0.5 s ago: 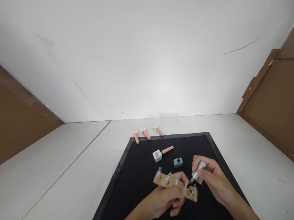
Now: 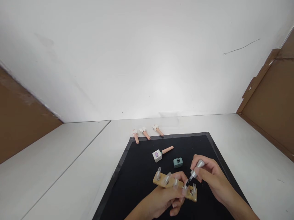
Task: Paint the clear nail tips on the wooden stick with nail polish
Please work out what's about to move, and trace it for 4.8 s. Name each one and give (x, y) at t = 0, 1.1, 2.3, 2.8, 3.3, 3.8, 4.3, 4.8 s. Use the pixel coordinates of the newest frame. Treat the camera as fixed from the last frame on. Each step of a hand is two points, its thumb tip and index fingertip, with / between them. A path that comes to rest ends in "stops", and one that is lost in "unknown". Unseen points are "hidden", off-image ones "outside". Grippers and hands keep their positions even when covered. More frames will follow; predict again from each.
wooden stick with clear nail tips: (175, 186) (175, 188) (177, 205) (173, 215) (167, 201) (180, 214) outside outside
silver brush cap: (198, 169) (199, 163) (188, 158) (180, 155) (180, 159) stops
left hand: (190, 193)/(184, 187) (192, 194)/(185, 188) outside/(188, 206) outside/(187, 216) (184, 218)/(180, 196) outside/(189, 211) outside outside
right hand: (190, 168)/(192, 175) (194, 162)/(195, 167) (182, 163)/(179, 161) (173, 165)/(171, 166) (188, 173)/(182, 169) outside/(198, 207) outside unknown

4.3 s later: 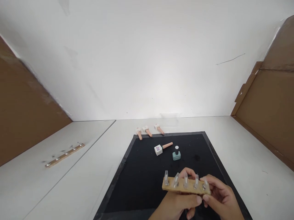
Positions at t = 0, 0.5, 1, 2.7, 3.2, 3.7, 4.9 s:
wooden stick with clear nail tips: (186, 186) outside outside hidden hidden hidden hidden
wooden stick with clear nail tips: (65, 155) (65, 155) (65, 155) (65, 155) (83, 152) (104, 148) (183, 177)
left hand: (203, 200)/(193, 181) (232, 212)/(215, 197) outside/(225, 215) (52, 175)/(47, 175) unknown
right hand: (204, 192)/(199, 180) outside outside unknown

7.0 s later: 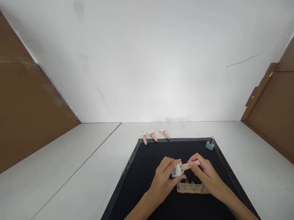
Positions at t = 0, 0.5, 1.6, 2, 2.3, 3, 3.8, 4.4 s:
white polish bottle with purple label: (177, 169) (178, 172) (175, 168) (172, 164) (170, 165) (169, 159) (174, 165) (174, 164)
long pink brush cap: (191, 165) (193, 165) (197, 162) (201, 157) (200, 161) (201, 163) (195, 164) (189, 163)
left hand: (186, 175)/(183, 161) (187, 182)/(183, 163) (184, 178)/(181, 159) (179, 171)/(176, 154) (176, 173)/(169, 159) (176, 164)/(170, 157) (180, 172)/(175, 160) (180, 171)/(174, 161)
right hand: (189, 161)/(188, 169) (195, 163)/(189, 166) (198, 159)/(194, 165) (202, 153)/(198, 158) (201, 158)/(198, 163) (199, 161)/(198, 168) (195, 164)/(193, 172) (188, 163)/(186, 163)

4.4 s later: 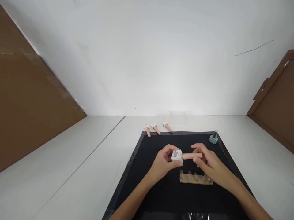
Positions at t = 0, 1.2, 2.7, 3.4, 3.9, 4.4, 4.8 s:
white polish bottle with purple label: (177, 156) (188, 149) (202, 135) (202, 135) (202, 135) (199, 135) (198, 134)
long pink brush cap: (192, 156) (201, 149) (206, 143) (206, 143) (206, 143) (203, 142) (206, 140)
plain white polish bottle: (153, 125) (153, 125) hidden (196, 153) (187, 148) stops
long pink brush cap: (157, 130) (157, 130) hidden (202, 147) (191, 138) (191, 139) (193, 142)
left hand: (185, 164)/(178, 153) (181, 157)/(178, 143) (210, 158)/(209, 158) (197, 158)/(194, 147) (190, 151)/(184, 143) (190, 152)/(184, 143) (190, 154)/(186, 145)
right hand: (192, 156)/(190, 156) (200, 142)/(205, 156) (198, 158)/(196, 154) (212, 141)/(206, 144) (213, 139)/(213, 140) (205, 145)/(204, 141) (208, 137)/(204, 142)

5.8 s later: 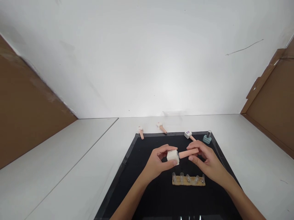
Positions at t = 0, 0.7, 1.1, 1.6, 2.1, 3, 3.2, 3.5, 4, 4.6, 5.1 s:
plain white polish bottle: (173, 157) (170, 156) (167, 156) (165, 155) (165, 154) (167, 154) (167, 155) (167, 158) (168, 163) (168, 153) (168, 153)
long pink brush cap: (188, 153) (187, 154) (191, 150) (192, 149) (194, 149) (198, 161) (199, 161) (199, 161) (194, 156) (191, 156) (190, 155)
left hand: (178, 161)/(178, 152) (176, 158)/(177, 150) (172, 156)/(175, 149) (169, 155)/(173, 146) (169, 155)/(173, 147) (170, 157)/(173, 146) (170, 158)/(173, 147) (167, 163)/(173, 150) (165, 168)/(173, 154) (168, 155)/(172, 142) (168, 154)/(172, 141)
right hand: (189, 154)/(188, 153) (189, 152)/(185, 153) (194, 149)/(190, 151) (196, 149)/(192, 153) (200, 151)/(197, 156) (204, 157)/(203, 173) (204, 156)/(204, 173) (204, 155)/(204, 172) (199, 156)/(195, 162) (196, 159)/(190, 163) (196, 158)/(190, 164)

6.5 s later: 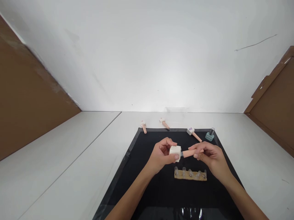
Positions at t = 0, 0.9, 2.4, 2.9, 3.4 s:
plain white polish bottle: (175, 153) (170, 147) (173, 149) (172, 153) (172, 153)
long pink brush cap: (192, 152) (201, 147) (201, 144) (207, 140) (205, 143)
left hand: (181, 156)/(175, 147) (171, 149)/(171, 140) (177, 153)/(179, 144) (164, 170)/(169, 160) (172, 191)/(175, 174)
right hand: (193, 151)/(195, 157) (203, 148)/(206, 149) (201, 144)/(203, 141) (208, 137)/(207, 134) (206, 137)/(205, 136)

